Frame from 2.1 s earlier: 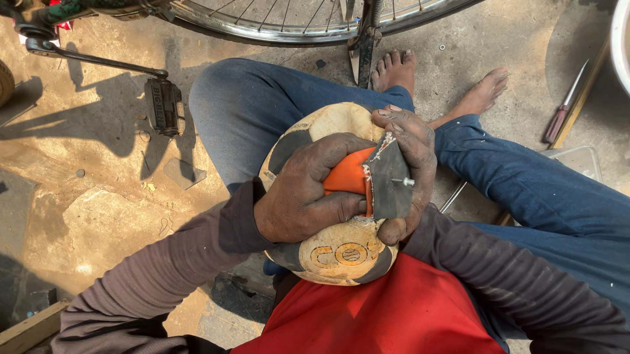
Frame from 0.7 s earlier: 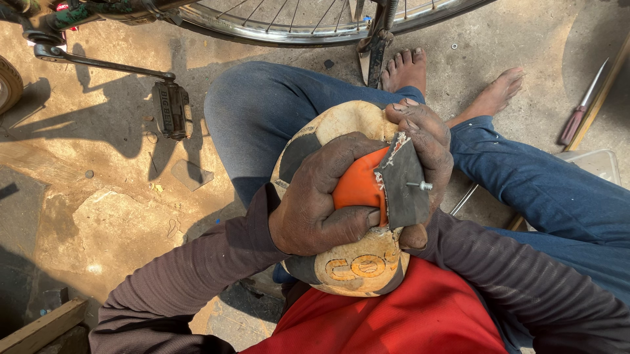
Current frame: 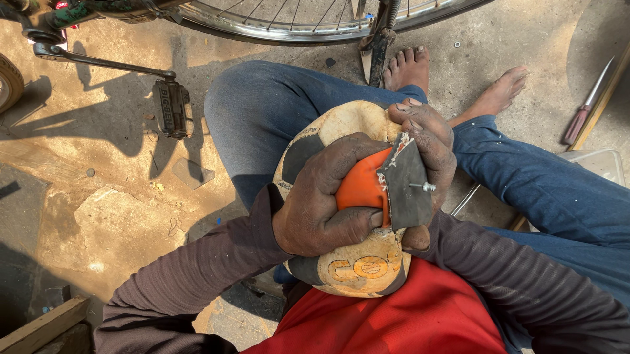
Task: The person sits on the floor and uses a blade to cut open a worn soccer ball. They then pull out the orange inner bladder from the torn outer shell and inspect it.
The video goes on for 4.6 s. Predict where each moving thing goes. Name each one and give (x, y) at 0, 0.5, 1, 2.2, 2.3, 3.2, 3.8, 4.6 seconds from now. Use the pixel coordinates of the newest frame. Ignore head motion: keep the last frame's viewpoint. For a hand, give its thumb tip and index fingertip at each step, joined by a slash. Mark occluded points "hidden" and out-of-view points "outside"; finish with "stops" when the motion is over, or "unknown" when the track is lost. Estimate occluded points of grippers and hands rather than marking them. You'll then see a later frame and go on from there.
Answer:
worn soccer ball shell: (345, 202) (343, 196) (339, 193) (335, 202) (334, 203) (333, 202) (323, 198) (325, 194)
orange bladder with black patch: (372, 185) (369, 180) (359, 174) (336, 160) (336, 161) (333, 157) (318, 149) (309, 147)
metal inflation needle: (423, 187) (422, 180) (412, 171) (393, 145) (392, 145) (388, 139) (372, 128) (361, 124)
left hand: (377, 223)/(382, 156) (374, 220)/(382, 154) (366, 214)/(371, 148) (344, 195)/(343, 132) (343, 197)/(344, 133) (339, 192)/(336, 128) (322, 187)/(321, 123) (316, 182)/(309, 122)

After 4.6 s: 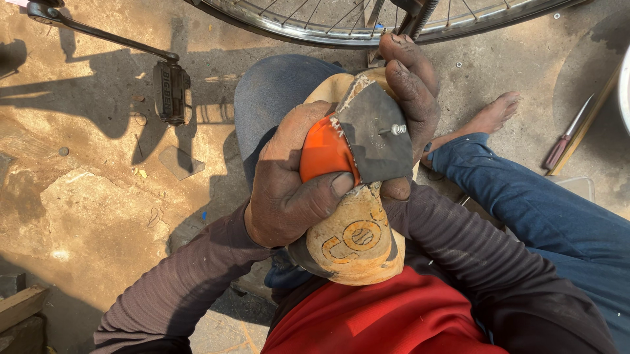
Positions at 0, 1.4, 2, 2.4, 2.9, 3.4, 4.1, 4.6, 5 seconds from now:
worn soccer ball shell: (351, 195) (406, 228) (466, 130) (463, 85) (493, 107) (501, 112) (507, 126) (498, 141) (485, 129)
orange bladder with black patch: (340, 148) (487, 177) (510, 159) (466, 25) (516, 124) (526, 134) (534, 160) (505, 180) (506, 156)
metal inflation needle: (395, 130) (503, 172) (476, 177) (464, 179) hidden hidden hidden hidden hidden
left hand: (345, 182)/(338, 122) (483, 193)/(485, 163) (473, 177)/(526, 144) (475, 50)/(460, 35) (492, 150)/(521, 100) (481, 152)/(528, 98) (499, 180)/(551, 114) (552, 151)/(567, 110) (573, 108)/(534, 89)
right hand: (354, 240)/(356, 129) (492, 236)/(534, 181) (503, 178)/(505, 188) (488, 180)/(494, 179) (499, 151)/(556, 100) (546, 138)/(559, 143) (505, 180)/(525, 175) (489, 194)/(527, 176) (502, 169)/(529, 139)

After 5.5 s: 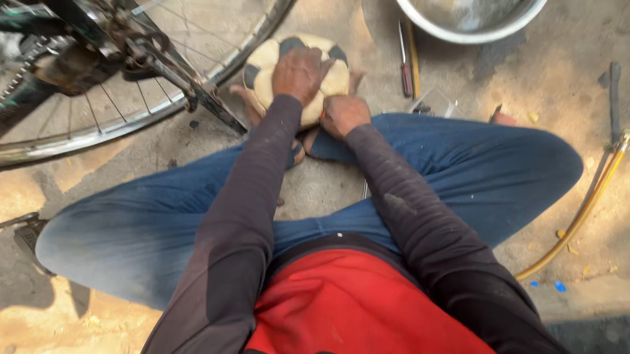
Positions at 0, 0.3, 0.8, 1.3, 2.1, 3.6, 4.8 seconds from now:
orange bladder with black patch: (339, 115) (332, 116) (331, 102) (329, 120) (330, 136) (380, 84) (387, 82)
left hand: (339, 58)/(321, 57) (330, 59)/(312, 65) (331, 64)/(316, 72) (327, 56)/(311, 66) (326, 62)/(310, 73) (359, 95)/(357, 94) (349, 144)/(350, 64)
right hand: (326, 116)/(330, 108) (328, 149)/(334, 137) (338, 92)/(354, 84) (321, 119)/(336, 113) (330, 124)/(342, 109) (378, 94)/(351, 118) (373, 112)/(387, 117)

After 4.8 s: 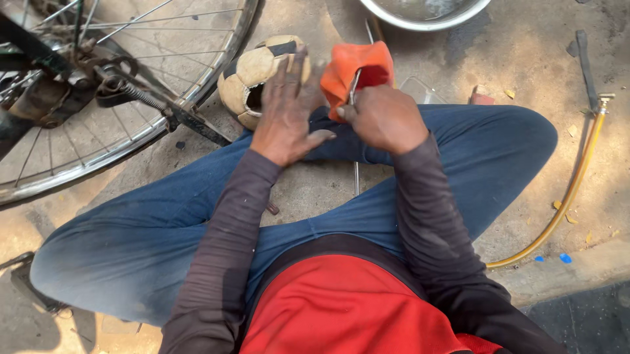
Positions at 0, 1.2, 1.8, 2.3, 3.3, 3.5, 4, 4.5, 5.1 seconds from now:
orange bladder with black patch: (356, 75) (310, 117) (306, 221) (312, 225) (319, 223) (313, 220) (314, 209) stops
metal inflation needle: hidden hidden hidden hidden (360, 225) (356, 220) hidden hidden (344, 191)
left hand: (330, 140)/(316, 62) (291, 118)/(299, 93) (286, 231)/(287, 147) (339, 253)/(331, 213) (353, 245)/(347, 202) (354, 244)/(348, 208) (361, 256)/(353, 222) (365, 257)/(355, 220) (336, 223)/(331, 193)
right hand: (347, 106)/(363, 109) (357, 87)/(359, 88) (353, 88)/(354, 83) (405, 98)/(405, 88) (370, 230)/(378, 203) (370, 225)/(374, 215) (364, 230)/(372, 221) (366, 233)/(371, 222) (341, 213)/(336, 171)

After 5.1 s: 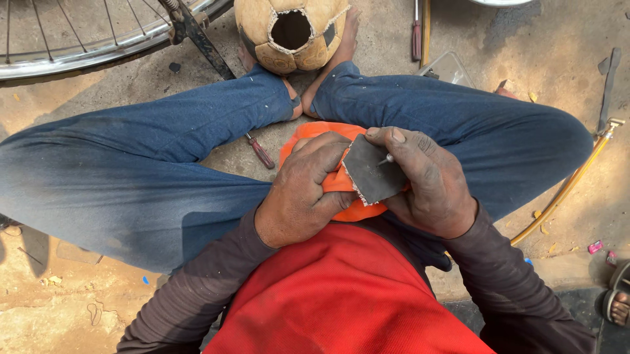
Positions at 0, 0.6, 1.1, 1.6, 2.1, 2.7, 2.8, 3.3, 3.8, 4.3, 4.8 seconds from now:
orange bladder with black patch: (340, 172) (355, 176) (355, 173) (364, 162) (333, 181) (364, 172) (360, 175) (365, 160) (313, 160) (306, 142) (317, 140)
metal inflation needle: (386, 159) (382, 140) (384, 133) (393, 123) (354, 151) (394, 141) (393, 143) (402, 141) (333, 133) (336, 103) (345, 100)
yellow air hose with brass nozzle: (565, 191) (565, 191) (565, 191) (565, 191) (565, 191) outside outside outside (441, 190) (436, 211) (436, 207)
left hand: (361, 193)/(363, 159) (358, 183)/(358, 155) (365, 171)/(362, 144) (366, 161)/(360, 134) (337, 180)/(340, 144) (375, 166)/(382, 130) (382, 171)/(380, 135) (383, 163)/(389, 126) (330, 168)/(323, 120) (324, 136)/(314, 91) (340, 130)/(324, 101)
right hand: (366, 183)/(385, 134) (386, 153)/(386, 117) (374, 148)/(387, 111) (378, 163)/(402, 98) (568, 202)/(580, 218) (588, 205)/(592, 203) (611, 215)/(614, 213) outside/(625, 73) (389, 76)/(367, 87) (367, 111)/(342, 90) (364, 113)/(342, 90)

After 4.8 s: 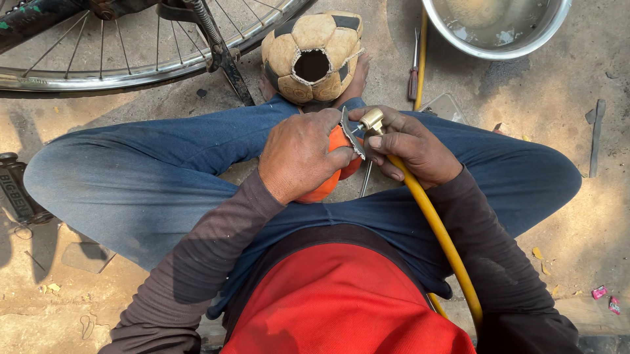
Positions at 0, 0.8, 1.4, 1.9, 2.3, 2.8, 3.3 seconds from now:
orange bladder with black patch: (330, 162) (390, 153) (471, 153) (471, 153) (445, 159) (428, 165) (420, 168)
metal inflation needle: (357, 128) (414, 109) (519, 92) (506, 96) (476, 103) (469, 106) (466, 105)
yellow air hose with brass nozzle: (439, 228) outside (540, 77) (524, 83) hidden hidden hidden
left hand: (352, 154)/(338, 128) (403, 140)/(397, 78) (502, 133)/(478, 96) (504, 129)/(479, 99) (484, 134)/(454, 111) (478, 138)/(447, 113) (477, 137)/(447, 107)
right hand: (375, 140)/(355, 120) (616, 78)/(607, 93) (590, 34)/(524, 84) (555, 47)/(509, 93) (495, 69)/(480, 103) (486, 73)/(475, 108) (481, 71)/(476, 105)

